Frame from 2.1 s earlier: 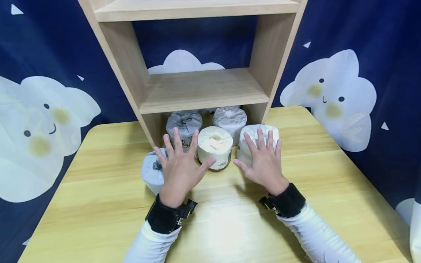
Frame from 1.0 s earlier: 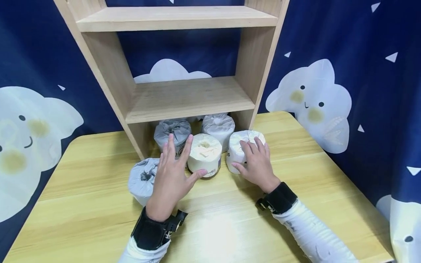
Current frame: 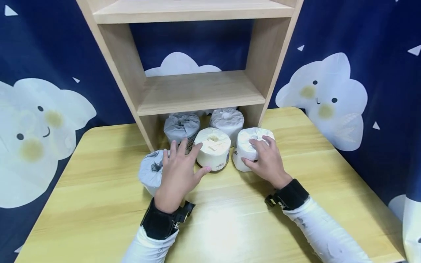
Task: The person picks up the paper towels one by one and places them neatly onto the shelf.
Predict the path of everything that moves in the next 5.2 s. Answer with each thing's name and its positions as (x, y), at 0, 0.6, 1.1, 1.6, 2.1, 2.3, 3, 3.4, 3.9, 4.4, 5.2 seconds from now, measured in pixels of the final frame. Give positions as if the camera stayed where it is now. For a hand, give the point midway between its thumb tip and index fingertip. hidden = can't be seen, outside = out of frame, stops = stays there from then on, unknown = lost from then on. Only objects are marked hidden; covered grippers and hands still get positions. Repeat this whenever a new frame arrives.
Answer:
white wrapped paper roll with black label: (254, 149) (255, 148) (257, 147) (258, 141) (260, 137) (260, 134) (259, 122) (261, 114) (260, 104) (259, 95) (254, 86)
right hand: (246, 150) (249, 150) (251, 150) (253, 146) (253, 142) (253, 139) (252, 126) (254, 118) (254, 107) (252, 97) (245, 85)

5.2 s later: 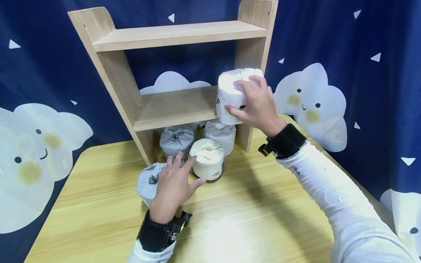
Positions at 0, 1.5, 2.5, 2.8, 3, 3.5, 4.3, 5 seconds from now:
white wrapped paper roll with black label: (239, 96) (236, 91) (234, 89) (233, 88) (233, 87) (231, 85) stops
right hand: (231, 96) (226, 87) (224, 83) (224, 83) (223, 82) (222, 80) stops

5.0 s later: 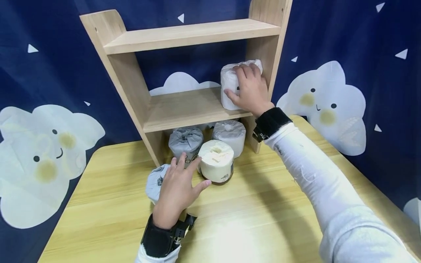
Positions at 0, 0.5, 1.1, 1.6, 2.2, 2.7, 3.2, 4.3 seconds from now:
right hand: (230, 79) (232, 79) (235, 87) (236, 96) (238, 110) (238, 124) (238, 136) (205, 158)

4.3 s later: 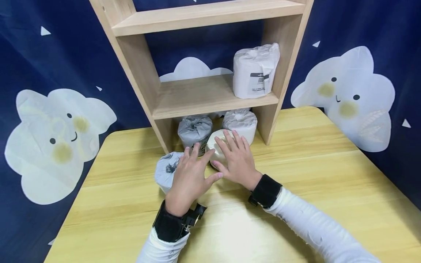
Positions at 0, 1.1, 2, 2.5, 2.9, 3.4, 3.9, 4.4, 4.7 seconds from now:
cream wrapped paper roll with brown base: (223, 150) (223, 150) (224, 151) (225, 153) (225, 152) (227, 149) (230, 147) (231, 143) (232, 140)
right hand: (214, 149) (214, 152) (215, 154) (215, 154) (215, 154) (218, 151) (221, 150) (223, 146) (224, 143)

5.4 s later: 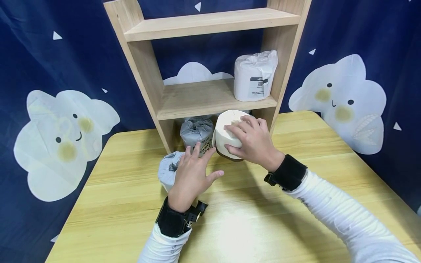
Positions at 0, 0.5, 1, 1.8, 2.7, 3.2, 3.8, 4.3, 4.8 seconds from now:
cream wrapped paper roll with brown base: (234, 135) (235, 131) (234, 126) (234, 115) (231, 107) (229, 103) (226, 99) (223, 96) (221, 94)
right hand: (226, 136) (227, 131) (226, 126) (227, 115) (224, 105) (221, 101) (218, 95) (215, 92) (213, 87)

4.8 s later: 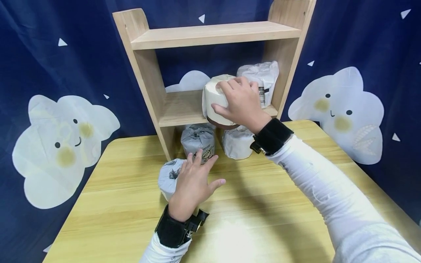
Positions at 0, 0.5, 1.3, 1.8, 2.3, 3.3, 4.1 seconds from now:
cream wrapped paper roll with brown base: (224, 102) (223, 101) (221, 99) (220, 97) (217, 94) (217, 90) (216, 90)
right hand: (216, 95) (214, 92) (211, 87) (211, 85) (207, 83) (208, 80) (208, 79)

